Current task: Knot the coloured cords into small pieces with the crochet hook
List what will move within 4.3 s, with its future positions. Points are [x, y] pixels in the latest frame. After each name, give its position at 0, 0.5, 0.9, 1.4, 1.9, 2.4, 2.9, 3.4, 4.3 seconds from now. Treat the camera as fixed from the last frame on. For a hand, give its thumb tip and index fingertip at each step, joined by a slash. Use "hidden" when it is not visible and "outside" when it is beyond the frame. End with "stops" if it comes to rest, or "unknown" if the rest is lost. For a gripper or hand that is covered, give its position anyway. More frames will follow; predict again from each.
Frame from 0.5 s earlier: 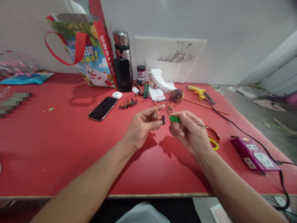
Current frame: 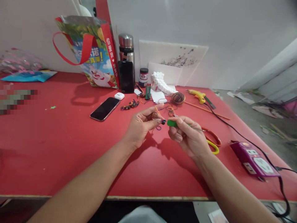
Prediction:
green-handled crochet hook: [177, 125] [180, 121] [179, 122] [177, 132] [183, 128] [192, 128] [186, 125] [182, 123] [182, 131]
left hand: [165, 120]/[165, 106] [166, 120]/[164, 102] [169, 122]/[165, 105] [170, 120]/[160, 102] [166, 121]/[161, 103] [166, 129]/[169, 111] [171, 127]/[169, 108] [170, 120]/[166, 103] [176, 124]/[167, 103]
right hand: [177, 119]/[171, 121] [180, 115]/[173, 116] [177, 116]/[172, 117] [170, 125]/[167, 119] [178, 125]/[172, 120] [191, 121]/[184, 123] [188, 119]/[181, 120] [182, 117]/[175, 117] [176, 124]/[173, 118]

